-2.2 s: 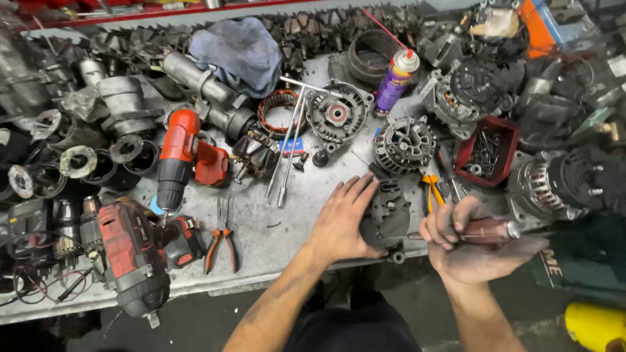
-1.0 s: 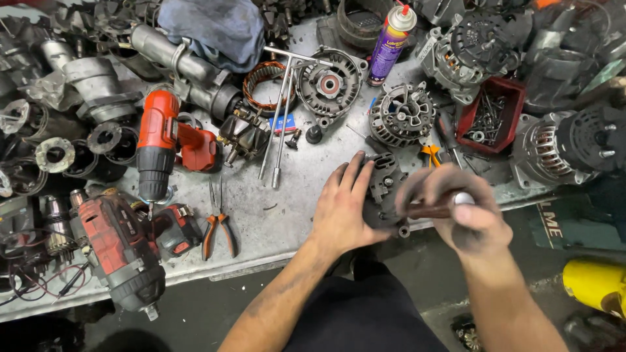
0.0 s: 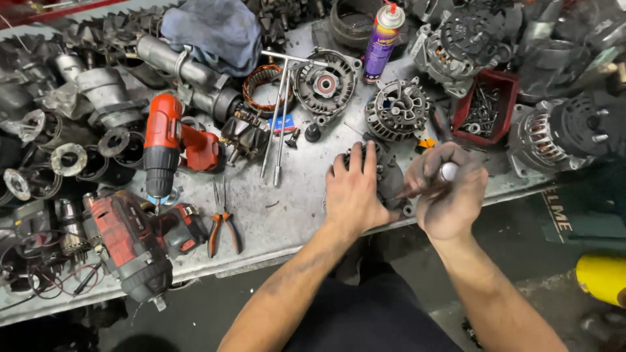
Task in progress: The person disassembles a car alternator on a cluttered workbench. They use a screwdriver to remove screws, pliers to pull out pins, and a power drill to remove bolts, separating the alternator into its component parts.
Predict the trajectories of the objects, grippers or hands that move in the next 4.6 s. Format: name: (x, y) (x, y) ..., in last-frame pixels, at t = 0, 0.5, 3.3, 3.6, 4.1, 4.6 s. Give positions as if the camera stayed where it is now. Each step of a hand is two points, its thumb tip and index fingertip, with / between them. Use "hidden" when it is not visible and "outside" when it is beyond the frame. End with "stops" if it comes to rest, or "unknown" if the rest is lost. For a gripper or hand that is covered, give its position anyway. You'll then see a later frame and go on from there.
alternator with black rear cover: (377, 181) (376, 175) (366, 169) (368, 170) (365, 173) (376, 185)
large red-brown screwdriver with metal cap: (430, 181) (434, 178) hidden (451, 201) (413, 168) (423, 170)
left hand: (399, 217)/(367, 142) (405, 203)/(373, 139) (403, 204)/(372, 139) (396, 210)/(373, 138) (386, 204)/(401, 180) (403, 193)/(403, 175)
right hand: (479, 168)/(434, 179) (439, 179)/(435, 200) unknown

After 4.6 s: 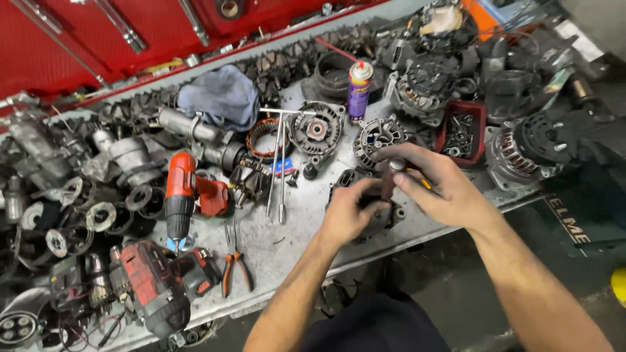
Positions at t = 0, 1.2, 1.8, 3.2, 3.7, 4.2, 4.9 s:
large red-brown screwdriver with metal cap: (389, 182) (398, 173) (400, 177) (383, 194) (389, 189) (382, 190) (352, 192)
left hand: (384, 208)/(382, 192) (387, 207)/(395, 181) (389, 204)/(387, 184) (381, 219)/(377, 198) (379, 222)/(382, 200) (380, 222)/(377, 198) (369, 215)/(381, 186)
right hand: (391, 184)/(381, 157) (385, 185)/(388, 153) (384, 191)/(392, 147) (390, 206)/(374, 172) (385, 203)/(384, 155) (373, 209)/(374, 166) (368, 208)/(371, 168)

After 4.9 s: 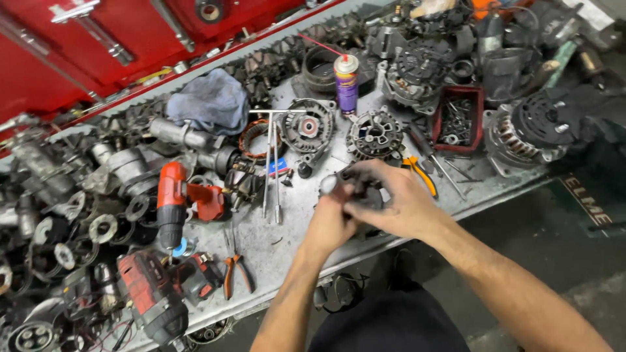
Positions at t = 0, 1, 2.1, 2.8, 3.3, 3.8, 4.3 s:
large red-brown screwdriver with metal cap: (337, 192) (384, 166) (440, 216) (410, 213) stops
small black-handled screwdriver: (363, 165) (363, 165) (363, 165) (363, 165) (377, 180) (390, 175) (404, 193)
left hand: (358, 213)/(369, 183) (382, 206)/(373, 180) (372, 222)/(359, 220) (377, 219)/(361, 218) (337, 200)/(328, 198) (348, 220)/(337, 195) (362, 238)/(357, 183)
right hand: (353, 208)/(354, 167) (362, 188)/(368, 143) (435, 228)/(437, 205) (388, 184)/(398, 176) (379, 184)/(372, 175) (393, 191)/(400, 178) (412, 188)/(422, 176)

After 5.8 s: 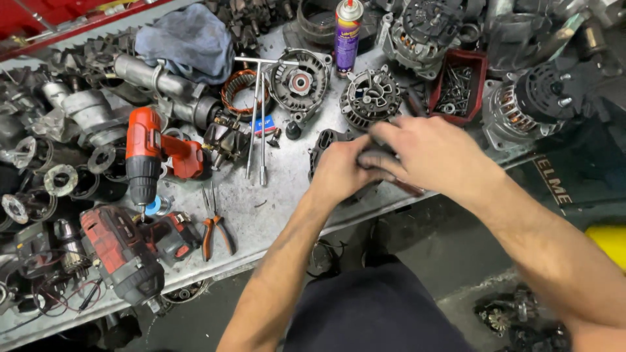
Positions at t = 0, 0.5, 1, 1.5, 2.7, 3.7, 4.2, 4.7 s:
small black-handled screwdriver: (377, 156) (402, 178) (388, 176) (390, 185) (394, 174) (398, 179) (411, 174) (385, 172)
left hand: (387, 175)/(379, 148) (366, 199)/(360, 141) (369, 194)/(354, 140) (370, 194)/(353, 141) (374, 191)/(352, 137) (370, 195)/(354, 140) (365, 198)/(358, 142) (364, 199)/(357, 142)
right hand: (369, 165)/(371, 138) (405, 192)/(404, 172) (403, 199)/(391, 184) (396, 202)/(391, 179) (402, 179)/(423, 199) (413, 184)/(417, 187) (421, 181)/(429, 183) (394, 179)/(413, 183)

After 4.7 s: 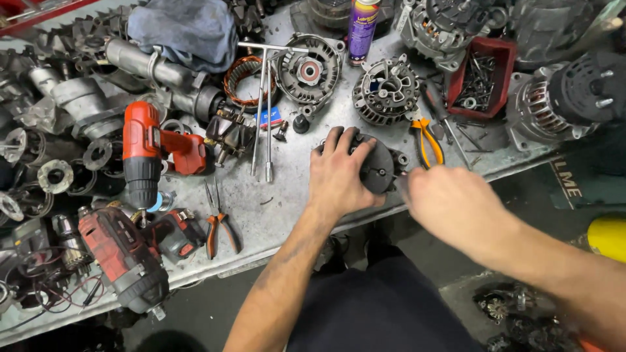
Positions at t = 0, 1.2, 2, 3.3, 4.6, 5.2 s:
small black-handled screwdriver: (405, 183) (410, 165) (380, 165) (372, 176) (402, 213) (408, 168)
left hand: (377, 204)/(371, 142) (377, 202)/(370, 143) (383, 186)/(385, 149) (367, 190)/(371, 166) (366, 212)/(362, 153) (370, 207)/(361, 151)
right hand: (412, 186)/(431, 189) (400, 166)/(413, 155) (399, 186)/(373, 158) (379, 195)/(360, 163) (405, 224)/(410, 209) (426, 146)/(439, 136)

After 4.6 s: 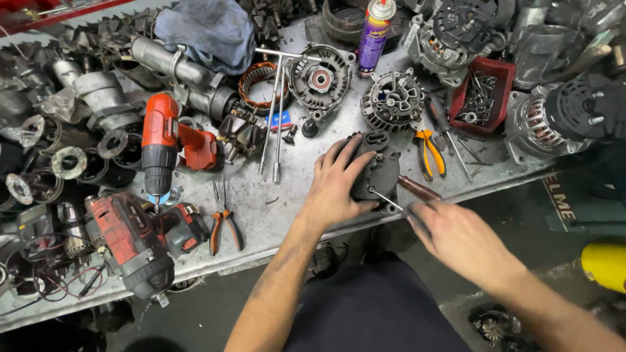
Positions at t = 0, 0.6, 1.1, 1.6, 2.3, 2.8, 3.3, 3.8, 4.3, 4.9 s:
small black-handled screwdriver: (409, 213) (414, 175) (414, 175) (414, 175) (414, 175) (414, 175) (414, 175) hidden hidden hidden
yellow-orange handled pliers: (427, 148) (429, 143) (450, 165) (445, 186) (432, 156) stops
left hand: (374, 211)/(373, 153) (378, 207)/(372, 152) (384, 205)/(369, 151) (391, 199)/(361, 154) (389, 201)/(361, 155) (392, 198)/(360, 154) (382, 196)/(376, 190) (382, 185)/(379, 187) (376, 190)/(372, 192) (368, 198)/(363, 194)
right hand: (412, 223)/(416, 210) (430, 156)/(443, 148) (455, 166)/(454, 168) (471, 202)/(474, 188) (441, 147)/(460, 140) (435, 138)/(451, 133) (436, 144)/(451, 132) (407, 205)/(401, 164) (401, 214)/(401, 178) (388, 190)/(383, 176)

